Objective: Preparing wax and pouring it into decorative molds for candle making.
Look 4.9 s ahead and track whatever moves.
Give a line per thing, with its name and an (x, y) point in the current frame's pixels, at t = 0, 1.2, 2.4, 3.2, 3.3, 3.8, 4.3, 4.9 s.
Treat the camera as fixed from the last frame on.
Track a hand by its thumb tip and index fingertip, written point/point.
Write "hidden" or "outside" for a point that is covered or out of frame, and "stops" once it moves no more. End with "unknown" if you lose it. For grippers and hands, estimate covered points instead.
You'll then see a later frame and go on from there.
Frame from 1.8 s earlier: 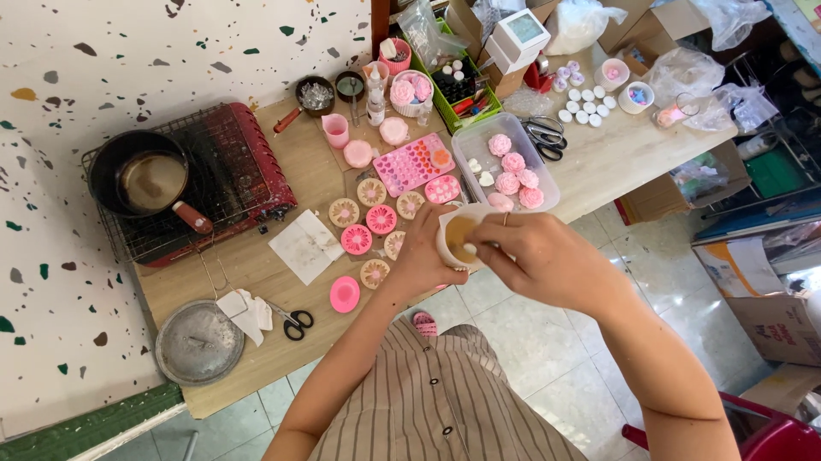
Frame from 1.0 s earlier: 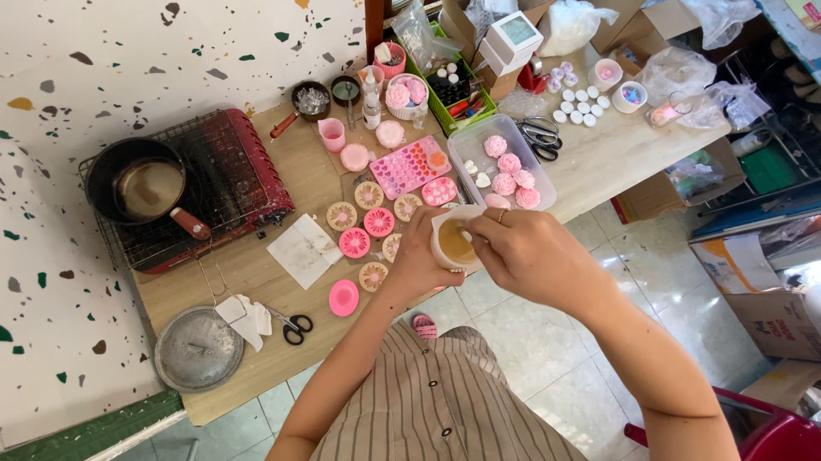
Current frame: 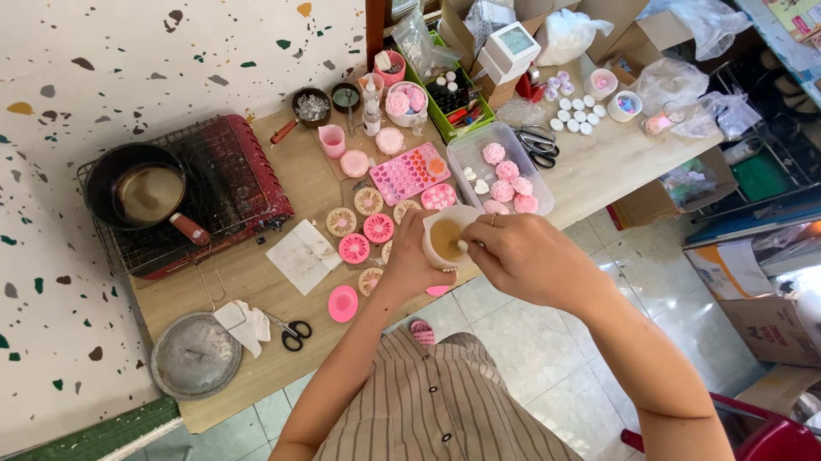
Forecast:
translucent plastic pouring jug: (449, 237) (443, 213) (445, 208) (438, 211) (437, 212) (435, 213) (448, 220) (447, 218)
long metal spoon: (463, 243) (452, 204) (454, 205) (449, 200) (453, 219) (449, 222) (455, 226) (459, 210)
left hand: (453, 270)/(441, 215) (443, 255)/(436, 195) (451, 247)/(439, 192) (445, 250)/(433, 193) (444, 249)/(431, 192) (440, 254)/(427, 195) (448, 259)/(436, 205) (449, 259)/(436, 205)
right hand: (470, 246)/(464, 236) (471, 217)/(461, 208) (466, 210)/(457, 201) (463, 211)/(454, 201) (466, 212)/(456, 204) (462, 214)/(453, 208) (467, 217)/(464, 211) (470, 218)/(463, 210)

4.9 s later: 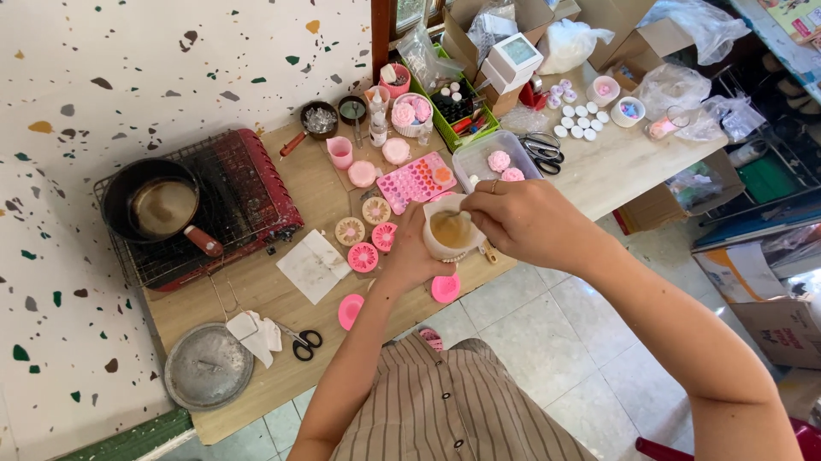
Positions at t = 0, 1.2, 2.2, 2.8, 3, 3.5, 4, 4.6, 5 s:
translucent plastic pouring jug: (450, 227) (423, 218) (417, 219) stops
long metal spoon: (463, 219) (420, 210) (422, 208) (423, 222) (430, 227) (428, 227) (422, 221) (420, 210) (414, 216)
left hand: (453, 267)/(440, 214) (434, 256)/(415, 202) (433, 253)/(412, 200) stops
right hand: (475, 226)/(467, 219) (444, 218)/(436, 209) (434, 217)/(432, 208) (433, 216)/(429, 209) (438, 216)/(434, 211) (434, 219)/(434, 213) (431, 216)/(428, 209) stops

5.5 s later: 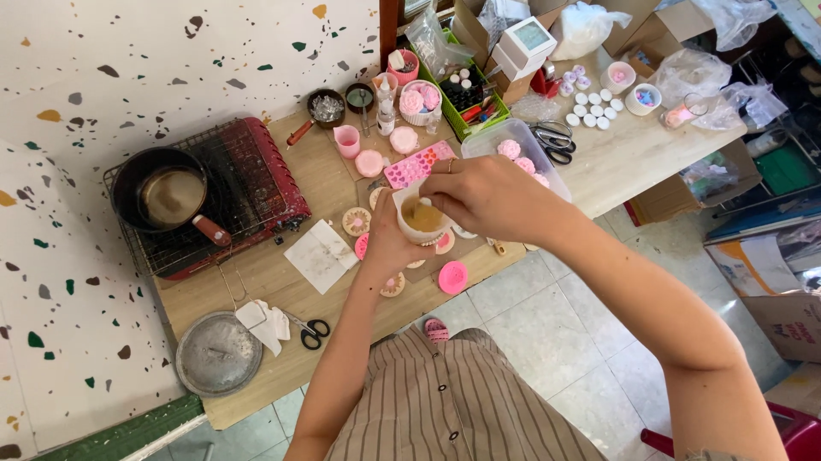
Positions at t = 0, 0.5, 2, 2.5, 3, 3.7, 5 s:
translucent plastic pouring jug: (421, 213) (416, 214) (429, 214) (427, 215) (422, 213) (383, 201) (228, 265)
long metal spoon: (421, 204) (416, 206) (441, 215) (437, 220) (433, 221) (430, 193) hidden
left hand: (436, 246)/(414, 195) (432, 247)/(413, 197) (444, 251)/(425, 198) (444, 248)/(422, 197) (437, 250)/(416, 202) (400, 234)/(372, 188) (266, 271)/(214, 244)
right hand: (437, 208)/(431, 200) (427, 212)/(426, 203) (448, 210)/(445, 205) (445, 211)/(443, 205) (442, 212)/(439, 206) (493, 238)/(476, 221) (333, 313)/(322, 300)

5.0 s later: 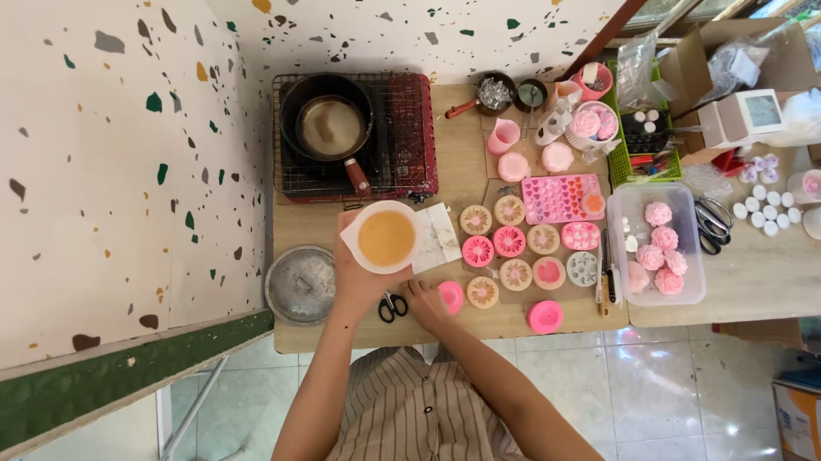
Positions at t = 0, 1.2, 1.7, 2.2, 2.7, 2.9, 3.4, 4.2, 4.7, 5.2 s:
translucent plastic pouring jug: (384, 237) (504, 264) (567, 248) (555, 232) stops
small bowl with beaded rim: hidden (466, 258) (447, 238) stops
left hand: (413, 258)/(381, 211) (469, 283)/(449, 227) (449, 259)/(424, 228) (393, 311)/(384, 305) (371, 322)/(359, 316) (371, 323)/(358, 317) (370, 324)/(357, 318) (420, 269)/(418, 262) (472, 228)/(471, 206) (485, 235)/(477, 198)
right hand: (411, 297)/(406, 280) (532, 272)/(535, 261) (591, 251)/(593, 248) (575, 227)/(578, 228) (573, 225)/(576, 221) (572, 223)/(574, 220) (574, 225)/(574, 220) stops

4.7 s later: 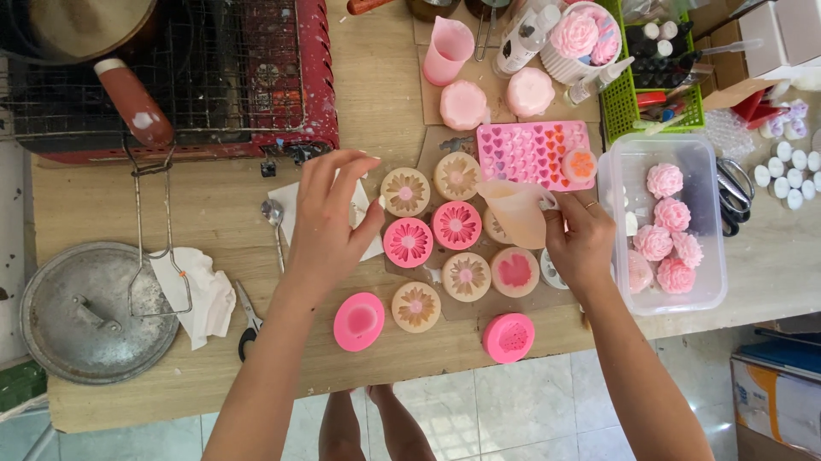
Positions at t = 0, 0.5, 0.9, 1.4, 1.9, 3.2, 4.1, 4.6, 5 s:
translucent plastic pouring jug: (517, 211) (521, 209) (523, 209) (524, 203) (501, 205) (480, 207) (481, 201) (497, 218) (470, 255)
left hand: (376, 204)/(372, 161) (405, 215)/(383, 145) (404, 218)/(374, 141) (396, 222)/(367, 148) (364, 228)/(354, 166) (354, 236)/(342, 171) (355, 238)/(343, 174) stops
right hand: (554, 205)/(548, 186) (558, 203)/(554, 188) (559, 201)/(557, 189) (559, 198)/(560, 188) (533, 191)/(536, 185) (518, 199)/(511, 188) (521, 192)/(513, 176) (530, 204)/(535, 199) (507, 246)/(499, 230)

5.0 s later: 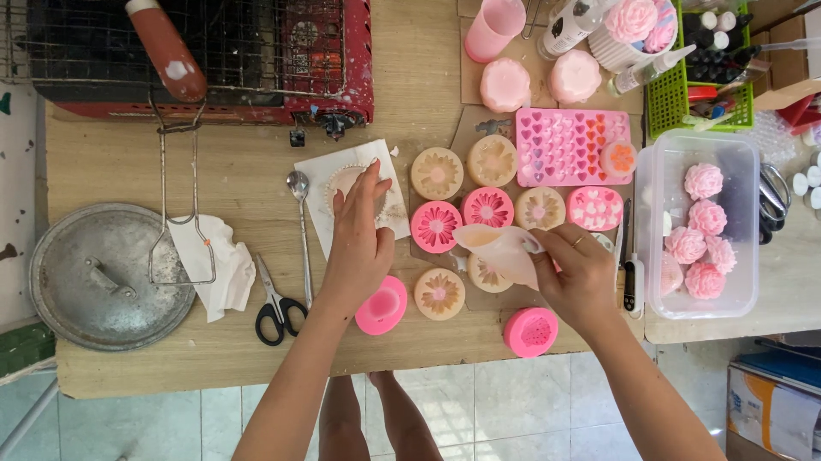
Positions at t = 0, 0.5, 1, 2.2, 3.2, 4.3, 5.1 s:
translucent plastic pouring jug: (500, 252) (490, 249) (501, 244) (550, 239) (579, 253) (569, 255) (562, 251)
round pink silicone flower mold: (436, 227) (436, 227) (436, 227) (436, 227) (440, 228) (447, 237) (450, 241)
left hand: (379, 230)/(373, 163) (375, 231)/(368, 165) (377, 233)/(369, 167) (376, 234)/(371, 168) (431, 261)/(437, 193) (441, 269)/(437, 192) (443, 273)/(441, 193)
right hand: (541, 246)/(535, 228) (531, 250)/(520, 228) (537, 241)/(534, 225) (584, 232)/(582, 229) (615, 248)/(617, 248) (603, 249)/(607, 243) (596, 244)/(598, 239)

